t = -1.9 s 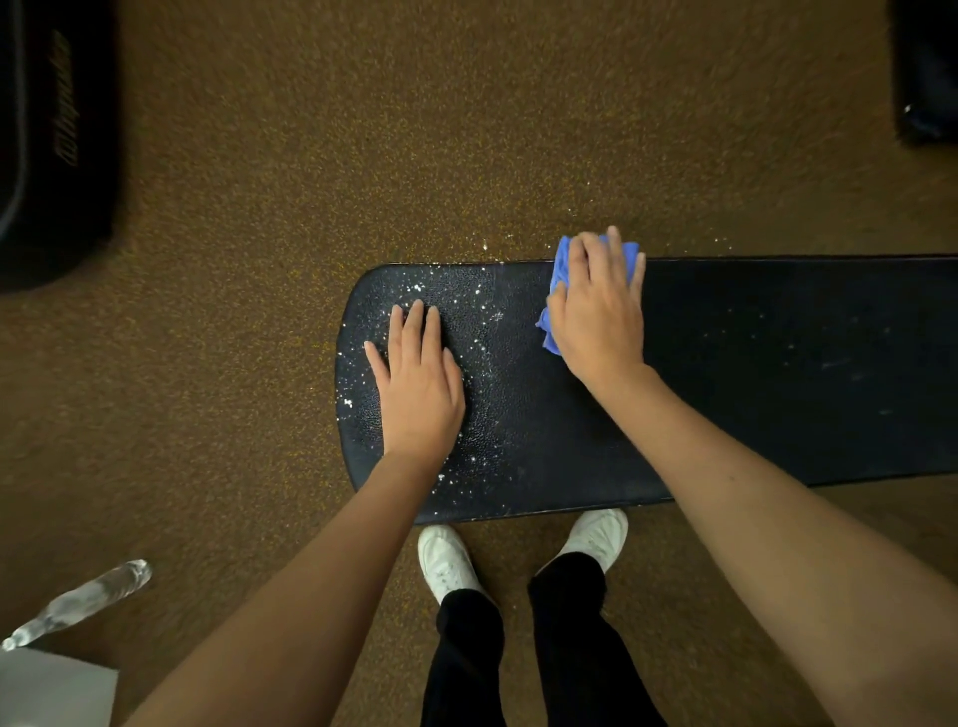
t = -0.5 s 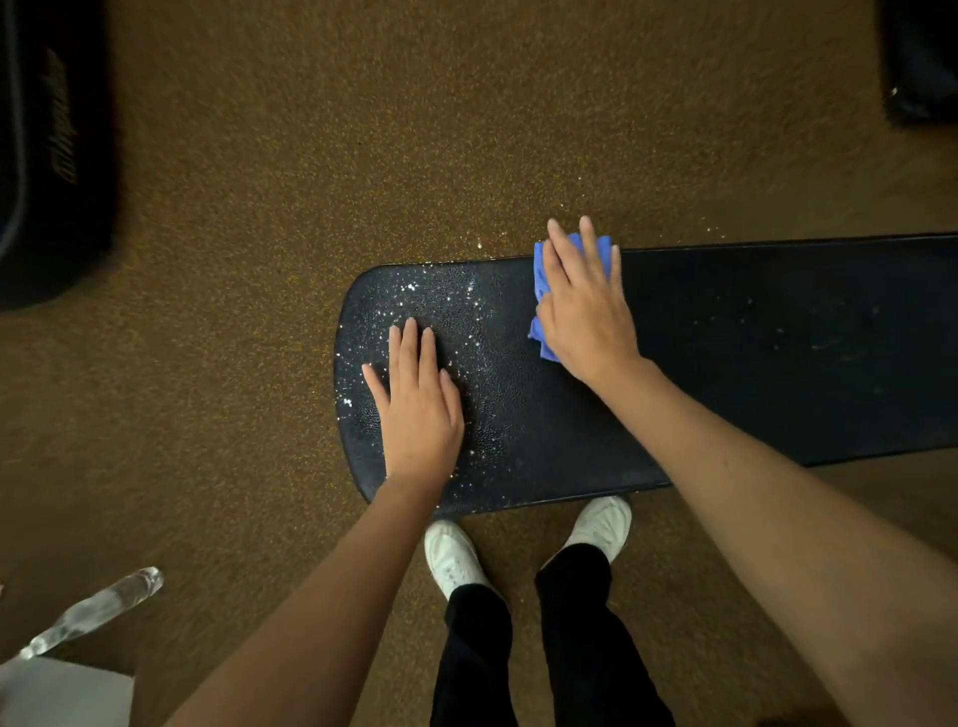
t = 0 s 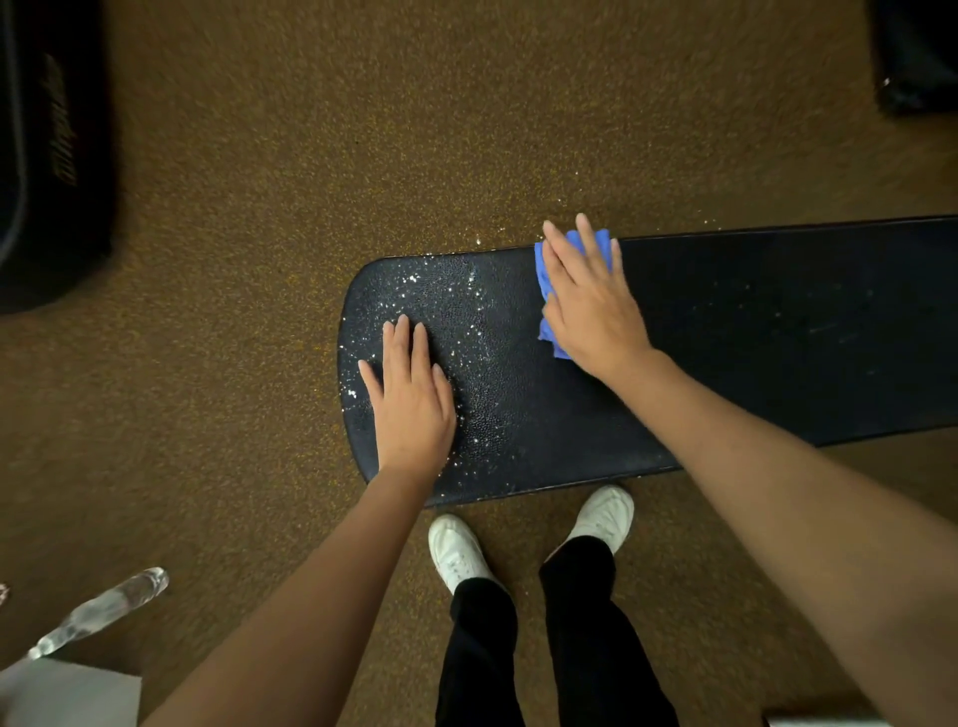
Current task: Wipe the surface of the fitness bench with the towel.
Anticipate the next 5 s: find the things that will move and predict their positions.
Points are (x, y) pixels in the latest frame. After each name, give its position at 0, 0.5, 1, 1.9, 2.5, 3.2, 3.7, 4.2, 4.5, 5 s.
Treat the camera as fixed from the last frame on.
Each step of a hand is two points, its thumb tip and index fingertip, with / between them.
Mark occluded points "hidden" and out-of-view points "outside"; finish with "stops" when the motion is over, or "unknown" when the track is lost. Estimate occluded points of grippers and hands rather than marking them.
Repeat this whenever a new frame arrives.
blue folded towel: (576, 292) (576, 319) (573, 368) (586, 448) (565, 446) (523, 358) (510, 301) (463, 277) (536, 274) (452, 271)
left hand: (434, 363)/(414, 324) (440, 371)/(423, 332) (438, 385)/(427, 345) (434, 393)/(426, 352) (430, 392)/(423, 350) (427, 358)/(415, 317) (417, 349)/(403, 313) (404, 348)/(391, 314) (403, 354)/(387, 318) (397, 359)/(382, 326)
right hand: (555, 297)/(551, 242) (558, 328)/(551, 273) (548, 378)/(544, 328) (566, 453)/(565, 399) (530, 451)/(555, 393) (489, 376)/(503, 306) (481, 317)/(489, 248) (427, 283)/(440, 220) (502, 279)/(516, 216) (424, 282)/(423, 220)

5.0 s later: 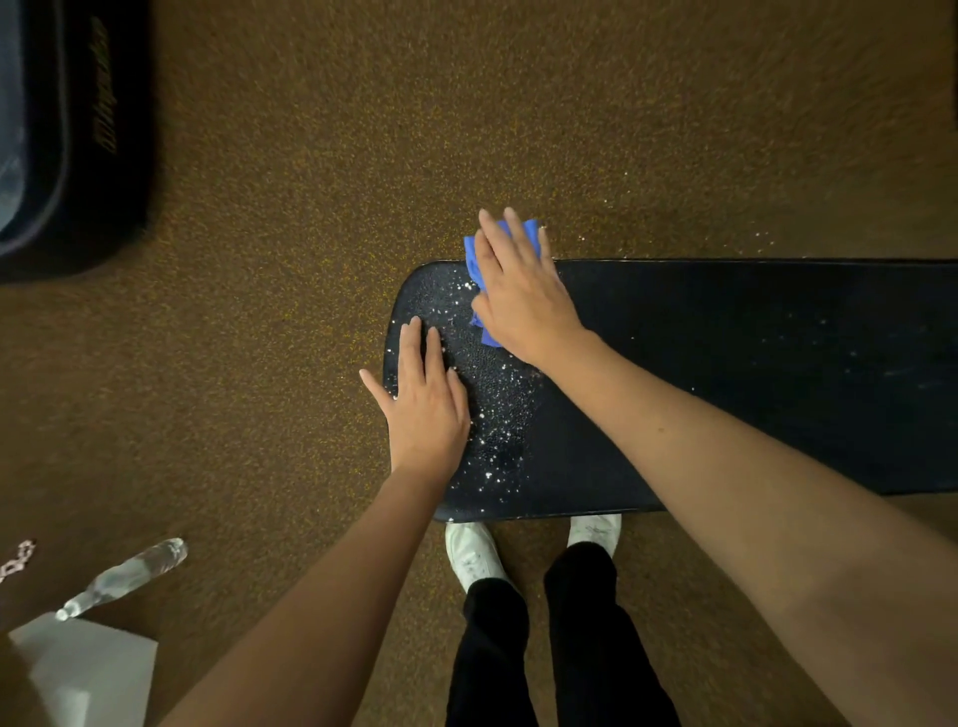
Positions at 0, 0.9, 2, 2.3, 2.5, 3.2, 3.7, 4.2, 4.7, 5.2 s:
blue folded towel: (507, 280) (550, 278) (462, 287) (435, 335) (446, 295) (439, 311) (434, 320) (424, 361) (423, 410) (427, 432)
left hand: (449, 370)/(431, 332) (429, 367)/(408, 329) (418, 389)/(395, 352) (386, 392)/(364, 353) (386, 386)/(360, 346) (455, 289)/(411, 257) (433, 288)/(404, 261) (424, 339)/(403, 338) (408, 391)/(369, 381) (404, 412)/(376, 408)
right hand: (478, 290)/(483, 225) (523, 278)/(531, 222) (443, 294)/(431, 240) (430, 356)/(393, 306) (428, 308)/(410, 250) (535, 348)/(518, 293) (539, 353)/(525, 295) stops

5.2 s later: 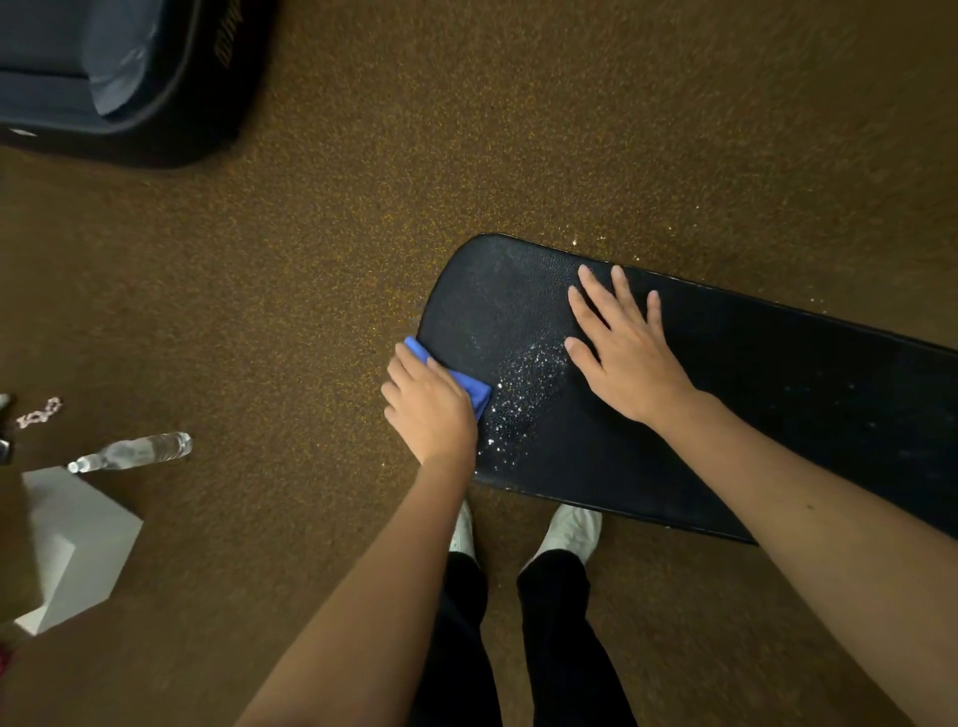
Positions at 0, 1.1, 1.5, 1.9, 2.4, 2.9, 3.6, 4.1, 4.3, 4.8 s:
blue folded towel: (445, 388) (466, 458) (498, 449) (470, 408) (467, 462) (474, 466) (461, 459) (460, 430) (448, 358) (520, 360)
left hand: (430, 363)/(405, 354) (492, 445)/(480, 400) (523, 433)/(507, 389) (481, 381)/(457, 345) (478, 445)/(455, 404) (450, 450)/(418, 431) (464, 427)/(433, 389) (510, 427)/(454, 403) (468, 355)/(433, 326) (543, 371)/(525, 327)
right hand: (569, 339)/(572, 286) (591, 399)/(601, 343) (610, 429)/(623, 367) (609, 428)/(624, 367) (608, 432)/(621, 372) (614, 435)/(625, 373) (613, 444)/(623, 382) stops

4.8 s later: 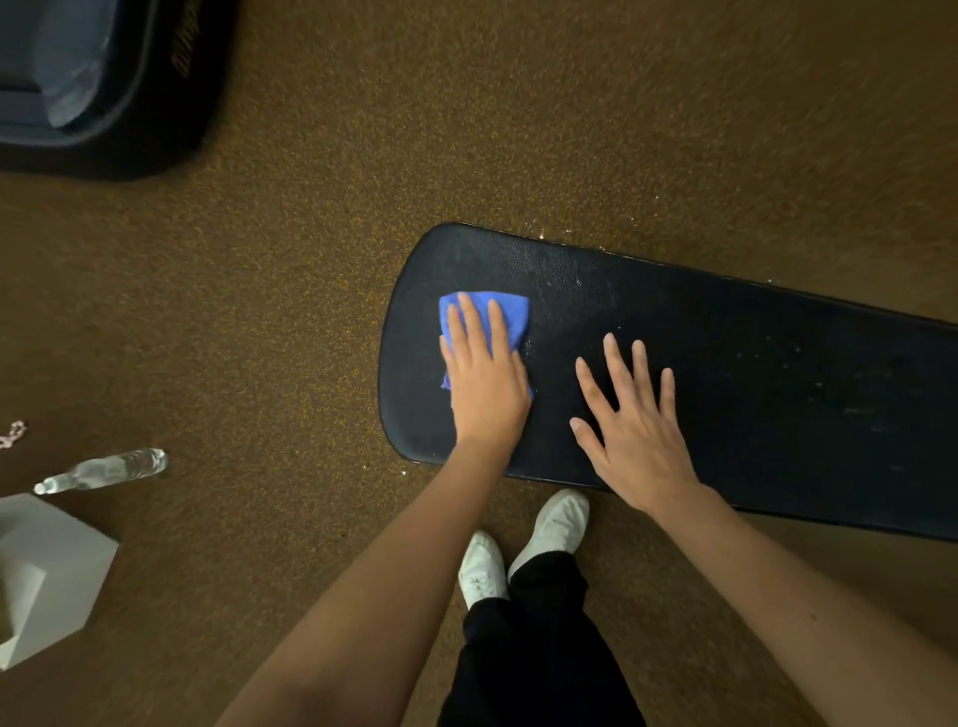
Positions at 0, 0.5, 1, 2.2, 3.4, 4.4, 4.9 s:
blue folded towel: (485, 343) (526, 345) (540, 353) (611, 308) (656, 387) (748, 381) (767, 425)
left hand: (508, 352)/(489, 312) (550, 352)/(530, 309) (565, 357)/(542, 327) (466, 314)/(460, 274) (598, 327)/(599, 286) (641, 350)/(636, 308) (629, 347)/(632, 308)
right hand: (577, 423)/(585, 364) (583, 415)/(589, 360) (599, 397)/(608, 341) (585, 301)/(601, 254) (619, 397)/(634, 336) (716, 368)/(751, 321) (725, 414)/(779, 363)

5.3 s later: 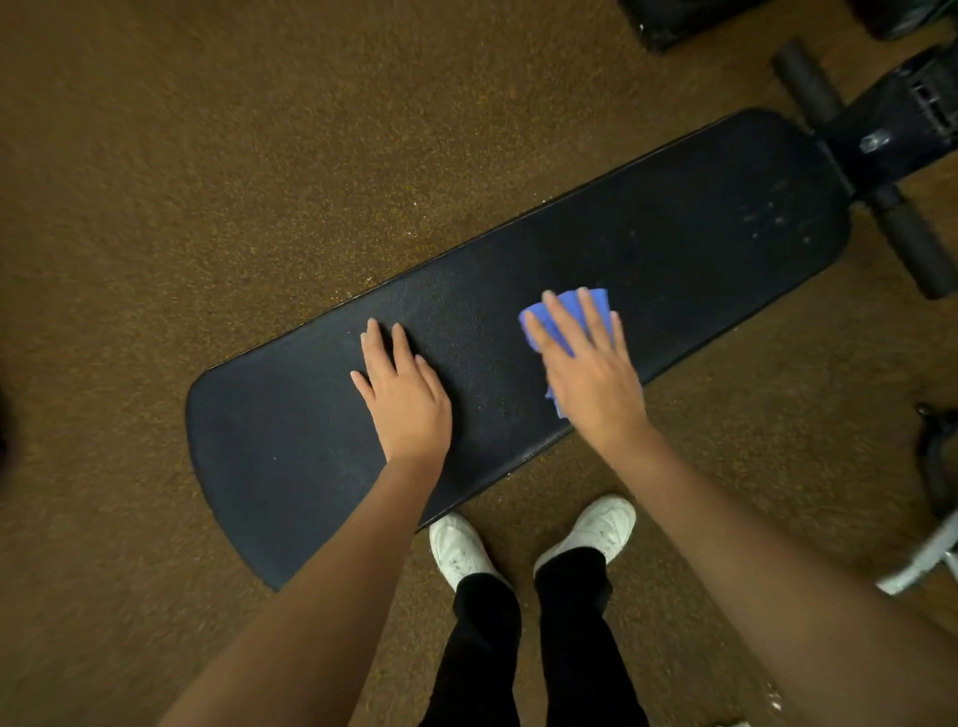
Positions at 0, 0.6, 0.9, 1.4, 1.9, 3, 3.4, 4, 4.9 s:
blue folded towel: (576, 348) (550, 363) (531, 362) (529, 323) (594, 292) (607, 343) (621, 241) (638, 223) (682, 230)
left hand: (413, 357)/(395, 328) (513, 337)/(481, 306) (577, 335)/(521, 314) (561, 296)/(524, 273) (635, 290)/(615, 254) (646, 350)/(634, 307) (658, 226)/(636, 190) (676, 204)/(651, 167) (656, 147)/(636, 128)
right hand: (560, 384)/(538, 318) (591, 321)/(577, 271) (653, 331)/(645, 278) (671, 328)/(659, 279) (693, 311)/(700, 254) (699, 306)/(717, 244) (735, 304)/(759, 246) (740, 302)/(771, 239) (644, 247)/(661, 182)

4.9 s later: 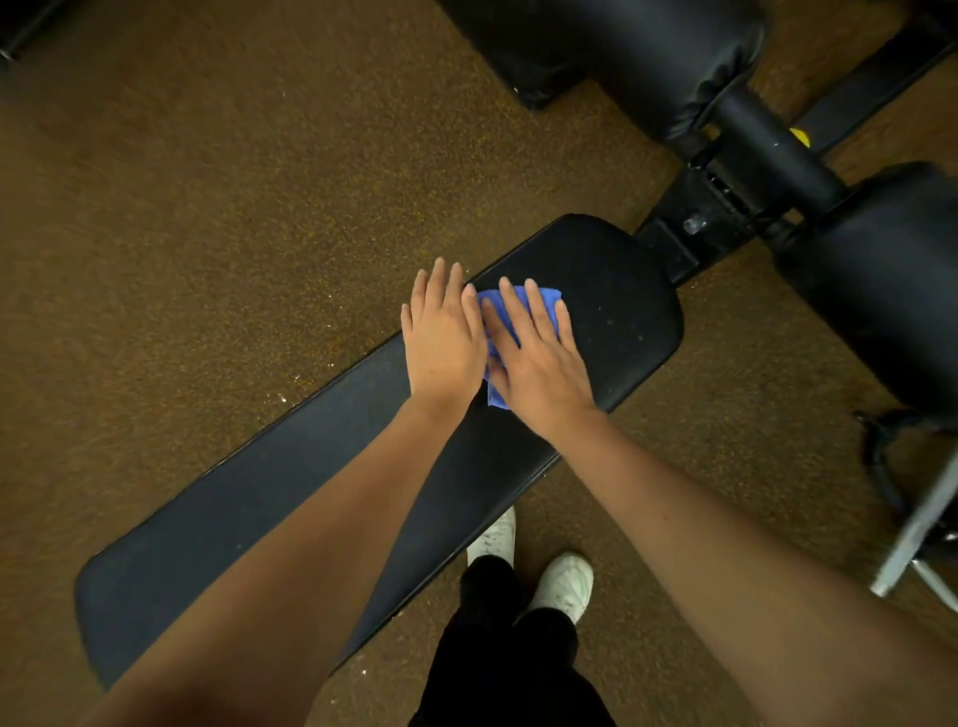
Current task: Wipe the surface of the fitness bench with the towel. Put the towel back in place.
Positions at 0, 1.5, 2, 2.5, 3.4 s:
blue folded towel: (522, 345) (618, 363) (608, 395) (617, 445) outside
left hand: (463, 288)/(451, 263) (565, 324)/(554, 287) (598, 373)/(592, 339) (595, 414)/(606, 393) outside
right hand: (490, 366)/(493, 303) (641, 348)/(662, 315) (616, 405)/(650, 360) (667, 451)/(697, 395) outside

